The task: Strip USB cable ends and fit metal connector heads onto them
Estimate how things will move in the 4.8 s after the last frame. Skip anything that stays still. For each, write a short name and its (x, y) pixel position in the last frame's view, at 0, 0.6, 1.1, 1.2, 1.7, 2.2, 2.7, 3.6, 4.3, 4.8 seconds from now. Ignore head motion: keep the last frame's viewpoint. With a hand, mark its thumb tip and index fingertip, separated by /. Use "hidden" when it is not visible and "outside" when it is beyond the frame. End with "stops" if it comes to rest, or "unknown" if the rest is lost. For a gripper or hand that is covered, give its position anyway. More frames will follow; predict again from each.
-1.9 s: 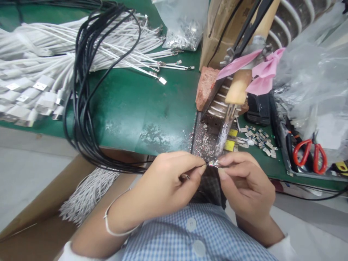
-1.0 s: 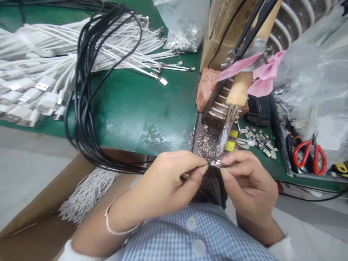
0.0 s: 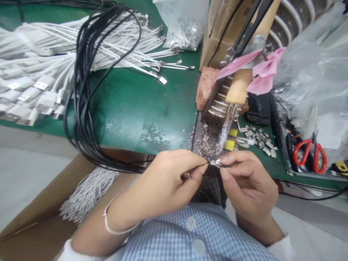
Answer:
black cable with metal connector: (210, 163) (210, 163) (210, 163) (210, 163) (207, 164) (209, 168) (211, 176) (210, 170) (208, 162) (209, 163)
left hand: (201, 168)/(206, 173) (201, 167)/(206, 172) (201, 168)/(207, 172) (200, 168)/(206, 172) (199, 169)/(205, 173) (199, 173)/(206, 176) (203, 183)/(210, 186) (203, 175)/(208, 178) (202, 168)/(206, 172) (202, 168)/(206, 172)
right hand: (223, 172)/(225, 179) (223, 171)/(225, 178) (223, 171)/(225, 178) (223, 171)/(225, 179) (221, 174)/(221, 180) (222, 175)/(224, 181) (225, 179)/(230, 187) (221, 178)/(225, 184) (219, 171)/(221, 175) (219, 172)/(222, 176)

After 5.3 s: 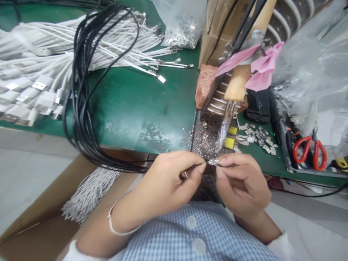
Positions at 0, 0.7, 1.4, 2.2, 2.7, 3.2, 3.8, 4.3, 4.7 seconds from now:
black cable with metal connector: (207, 162) (210, 177) (211, 182) (213, 183) (213, 184) (205, 195) (211, 186) (211, 185) (211, 184)
left hand: (200, 167)/(205, 171) (198, 181)/(207, 184) (199, 185)/(210, 186) (205, 188)/(210, 197) (205, 191)/(207, 203) (203, 200)/(208, 196) (205, 189)/(207, 198) (203, 187)/(204, 196) (203, 185)/(205, 194)
right hand: (218, 172)/(219, 175) (227, 184)/(230, 191) (222, 185)/(221, 185) (221, 178)/(218, 184) (220, 180)/(217, 185) (206, 203)/(205, 204) (226, 184)/(223, 192) (224, 179)/(224, 194) (222, 178)/(223, 193)

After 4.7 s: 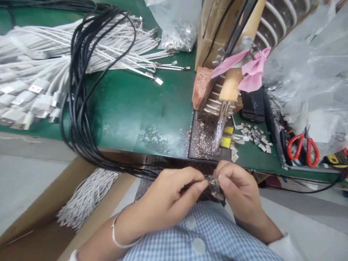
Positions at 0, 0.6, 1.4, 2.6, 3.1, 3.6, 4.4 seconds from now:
black cable with metal connector: (209, 182) (209, 181) (209, 181) (210, 187) (209, 188) (211, 194) (197, 189)
left hand: (202, 184)/(203, 192) (202, 183)/(201, 194) (203, 183)/(202, 194) (205, 189)/(205, 200) (205, 190)/(206, 200) (206, 194)/(211, 202) (197, 187)/(194, 199)
right hand: (220, 176)/(221, 190) (220, 177)/(221, 191) (221, 179)/(220, 190) (218, 178)/(215, 192) (222, 179)/(219, 191) (216, 178)/(215, 193) (306, 153)/(294, 154)

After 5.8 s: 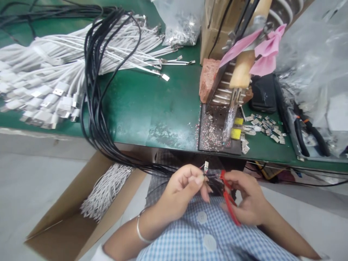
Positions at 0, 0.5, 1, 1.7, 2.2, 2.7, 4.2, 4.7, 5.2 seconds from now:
red-handled scissors: (227, 190) (216, 181) (216, 182) (214, 179) (216, 181) (216, 180) (218, 179) (227, 187) (235, 178)
black cable with metal connector: (204, 176) (202, 174) (199, 175) (194, 168) (199, 174) (198, 173) (201, 173) (205, 174) (212, 181)
left hand: (204, 176)/(203, 185) (203, 172)/(201, 181) (203, 175)/(199, 185) (195, 166)/(193, 173) (199, 174)/(198, 184) (196, 173)/(197, 183) (199, 175)/(199, 183) (201, 179)/(204, 184) (207, 185)/(214, 185)
right hand: (220, 197)/(221, 182) (216, 182)/(216, 178) (213, 182)/(217, 186) (206, 183)/(211, 175) (211, 182)/(219, 185) (215, 177)/(221, 184) (215, 182)/(220, 182) (219, 198)/(222, 187) (221, 178)/(223, 175)

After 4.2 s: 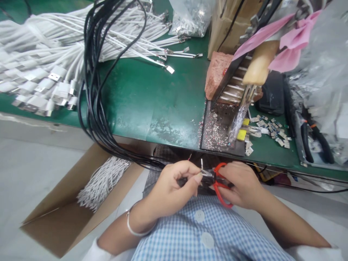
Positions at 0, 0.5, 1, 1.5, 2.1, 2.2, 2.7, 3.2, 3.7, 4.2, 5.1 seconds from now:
red-handled scissors: (218, 180) (228, 189) (238, 180) (239, 181) (240, 184) (246, 193) (232, 207) (232, 205) (234, 204) (236, 209) (231, 206)
black cable with metal connector: (202, 173) (206, 174) (212, 182) (215, 183) (216, 186) (213, 181) (211, 177) (210, 175) (211, 175) (206, 172) (209, 176)
left hand: (199, 175)/(199, 183) (201, 178)/(205, 184) (207, 185)/(215, 186) (210, 187)/(215, 189) (210, 190)/(217, 190) (208, 185)/(213, 185) (206, 181)/(212, 182) (203, 181)/(210, 182) (200, 182)/(211, 181) (202, 175)/(207, 177) (208, 178)/(208, 194)
right hand: (215, 182)/(219, 182) (219, 199)/(222, 187) (222, 180)/(225, 176) (224, 180)/(225, 178) (224, 186)/(230, 183) (236, 197)/(233, 189) (246, 212)/(216, 209) (246, 201)/(218, 214) (248, 189)/(221, 219) (254, 202)/(222, 220) (245, 206)/(204, 198)

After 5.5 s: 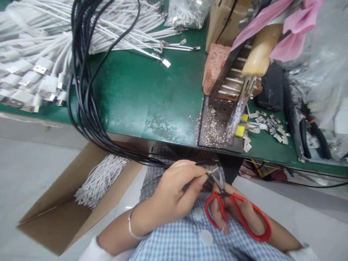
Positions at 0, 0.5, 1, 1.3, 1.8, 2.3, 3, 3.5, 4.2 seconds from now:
red-handled scissors: (229, 203) (230, 204) (234, 201) (234, 200) (235, 201) (231, 200) (234, 200) (249, 199) (263, 199)
black cable with metal connector: (208, 174) (210, 176) (211, 179) (208, 174) (205, 171) (204, 171) (206, 174) (193, 171) (161, 156)
left hand: (204, 180)/(207, 184) (194, 181)/(209, 179) (197, 180)/(209, 180) (198, 176)/(200, 187) (199, 173)/(199, 192) (201, 173)/(199, 194) (195, 176)/(204, 181) (190, 170)/(190, 179) (178, 163)/(173, 155)
right hand: (243, 200)/(210, 203) (244, 211)/(216, 206) (251, 197)/(223, 213) (250, 189)/(225, 213) (251, 190)/(222, 215) (249, 190)/(216, 212) (246, 194)/(217, 209) (264, 199)/(238, 203) (281, 202)/(247, 199)

